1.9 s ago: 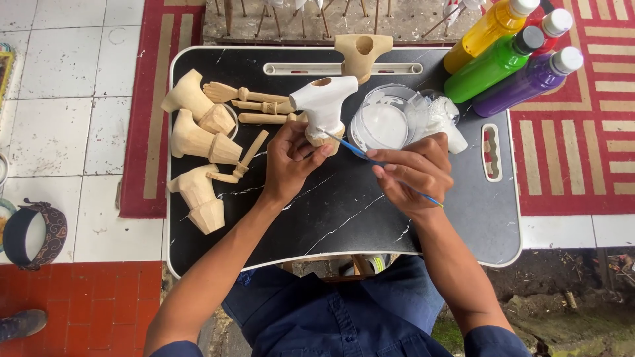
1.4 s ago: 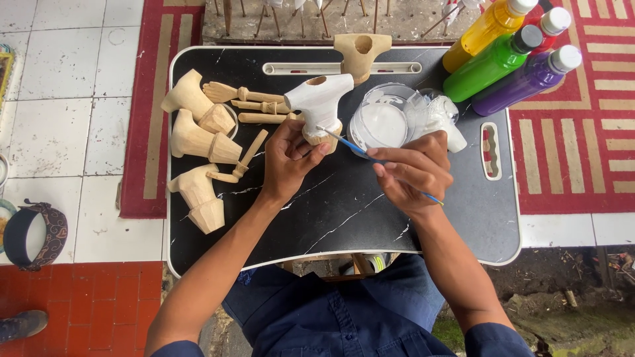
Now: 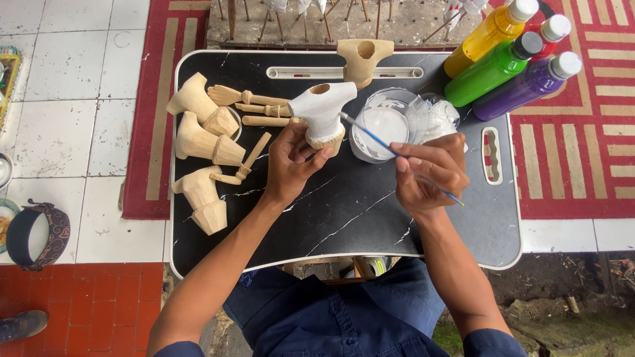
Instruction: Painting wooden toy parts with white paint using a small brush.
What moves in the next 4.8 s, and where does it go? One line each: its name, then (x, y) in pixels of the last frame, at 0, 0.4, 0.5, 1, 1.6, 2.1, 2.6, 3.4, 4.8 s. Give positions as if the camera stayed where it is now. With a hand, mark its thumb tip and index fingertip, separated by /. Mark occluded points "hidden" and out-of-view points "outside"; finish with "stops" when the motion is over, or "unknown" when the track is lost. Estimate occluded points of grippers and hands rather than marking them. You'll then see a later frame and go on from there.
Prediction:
small blue paintbrush: (401, 159) (401, 160) (401, 168) (404, 162) (406, 160) (405, 162) (404, 155) (383, 169) (402, 158)
right hand: (397, 158)/(410, 165) (397, 158)/(408, 165) (397, 166)/(405, 169) (398, 158)/(410, 166) (400, 156)/(412, 163) (398, 159)/(410, 163) (399, 152)/(411, 159) (378, 167)/(391, 172) (396, 154)/(400, 167)

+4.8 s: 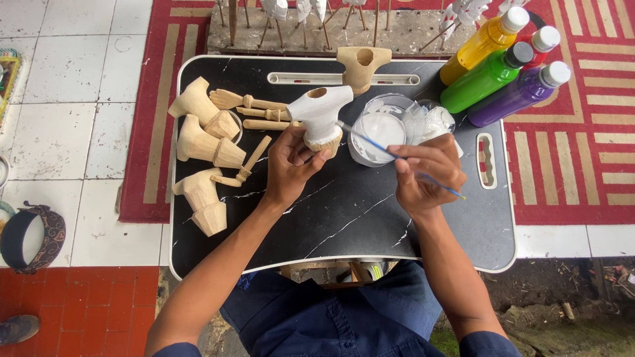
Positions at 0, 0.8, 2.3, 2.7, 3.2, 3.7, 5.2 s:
small blue paintbrush: (401, 161) (433, 137) (382, 172) (387, 173) (380, 171) (383, 168) (382, 165)
right hand: (395, 157)/(399, 169) (428, 140)/(427, 133) (376, 178)/(387, 175) (382, 179)/(388, 176) (377, 180)/(385, 176) (382, 173)/(388, 172) (377, 168)/(386, 166)

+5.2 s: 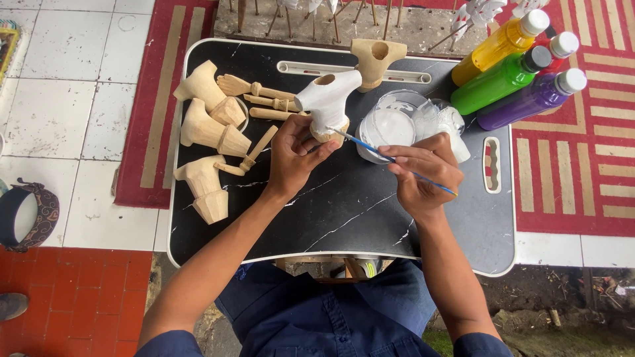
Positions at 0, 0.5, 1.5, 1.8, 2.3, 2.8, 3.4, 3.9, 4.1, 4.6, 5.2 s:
small blue paintbrush: (392, 162) (403, 162) (407, 158) (408, 152) (405, 150) (398, 156) (409, 143) (407, 147) (399, 154) (416, 147) (417, 140)
right hand: (388, 164)/(396, 163) (398, 161)/(405, 160) (408, 163)/(412, 160) (406, 155)/(410, 154) (405, 153)/(408, 153) (397, 158)/(402, 157) (411, 146)/(415, 146) (406, 148)/(409, 148) (400, 156)/(403, 153) (418, 148)/(417, 145) (418, 142)/(419, 139)

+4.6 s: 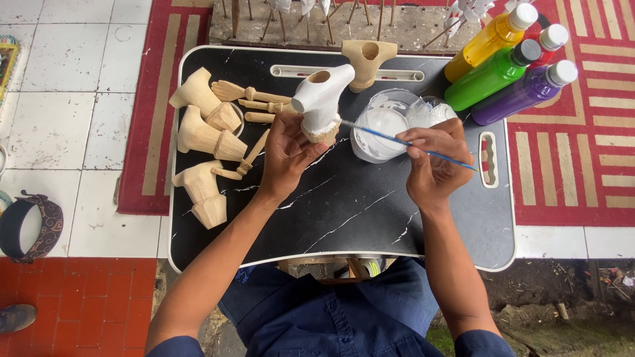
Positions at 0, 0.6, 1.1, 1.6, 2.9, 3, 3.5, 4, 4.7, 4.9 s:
white-painted wooden puppet torso: (321, 101) (321, 103) (328, 111) (335, 106) (323, 102) (319, 99) (323, 100) stops
small blue paintbrush: (408, 145) (409, 139) (409, 149) (422, 144) (398, 159) (403, 155) (411, 142) (400, 154) (406, 157) (394, 162)
left hand: (326, 145)/(306, 122) (332, 146)/(311, 120) (339, 153)/(315, 121) (334, 150)/(318, 119) (338, 145)/(317, 121) (337, 142)/(316, 122) (339, 144)/(314, 116) (340, 142)/(310, 121) stops
right hand: (409, 147)/(409, 143) (409, 140)/(411, 137) (407, 147)/(410, 147) (423, 141)/(421, 142) (396, 158)/(399, 160) (401, 152)/(405, 155) (409, 143)/(412, 144) (398, 152)/(402, 156) (407, 161)/(413, 162) (389, 162)/(396, 164)

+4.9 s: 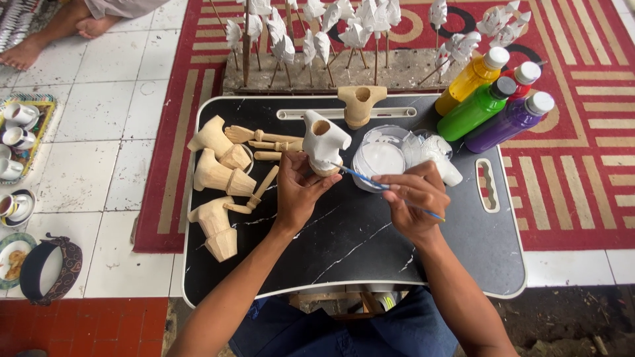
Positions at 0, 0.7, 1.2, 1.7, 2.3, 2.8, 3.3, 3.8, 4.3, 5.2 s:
small blue paintbrush: (388, 191) (400, 178) (382, 191) (393, 187) (391, 174) (381, 183) (393, 181) (396, 179) (402, 180) (408, 167)
left hand: (344, 177)/(312, 160) (342, 175)/(312, 158) (342, 175)/(313, 158) (337, 172)/(311, 155) (331, 174)/(316, 156) (332, 179)/(321, 156) (334, 180)/(323, 159) (335, 181)/(326, 158) (337, 184)/(331, 163) (339, 191)/(333, 173)
right hand: (384, 191)/(390, 192) (401, 179)/(404, 183) (380, 189)/(385, 191) (391, 187)/(397, 187) (389, 177)/(395, 182) (380, 184)/(386, 187) (390, 181)/(397, 183) (399, 181)/(406, 185) (403, 181)/(410, 181) (412, 167)/(421, 173)

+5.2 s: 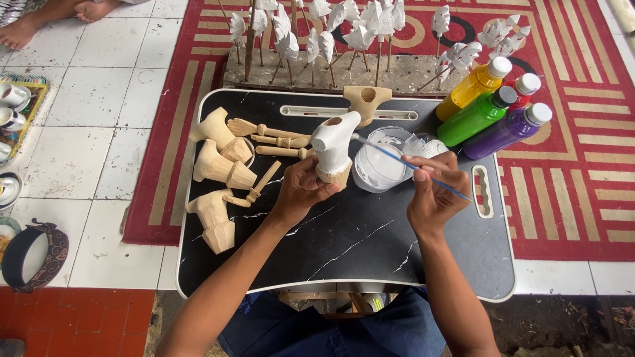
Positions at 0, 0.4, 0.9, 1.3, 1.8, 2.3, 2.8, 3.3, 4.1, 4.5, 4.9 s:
white-painted wooden puppet torso: (333, 148) (332, 145) (329, 140) (334, 144) (329, 143) (319, 134) (314, 135) (325, 139) (316, 137) stops
small blue paintbrush: (412, 168) (409, 170) (392, 186) (397, 182) (414, 179) (393, 197) (393, 188) (393, 194) (389, 181) (386, 193) (392, 189)
left hand: (341, 188)/(335, 171) (339, 184)/(336, 168) (341, 182)/(332, 162) (341, 184)/(334, 163) (341, 184)/(335, 159) (338, 173)/(327, 151) (339, 170)/(313, 151) (343, 176)/(310, 152) (340, 174)/(311, 153) (342, 178)/(312, 158) (342, 174)/(308, 158)
right hand: (416, 168)/(423, 175) (414, 167)/(419, 175) (391, 186)/(399, 189) (400, 182)/(404, 184) (425, 184)/(423, 183) (400, 206)/(401, 202) (396, 193)/(400, 191) (392, 197)/(397, 195) (392, 186)/(397, 184) (388, 200)/(393, 194) (395, 195)/(400, 192)

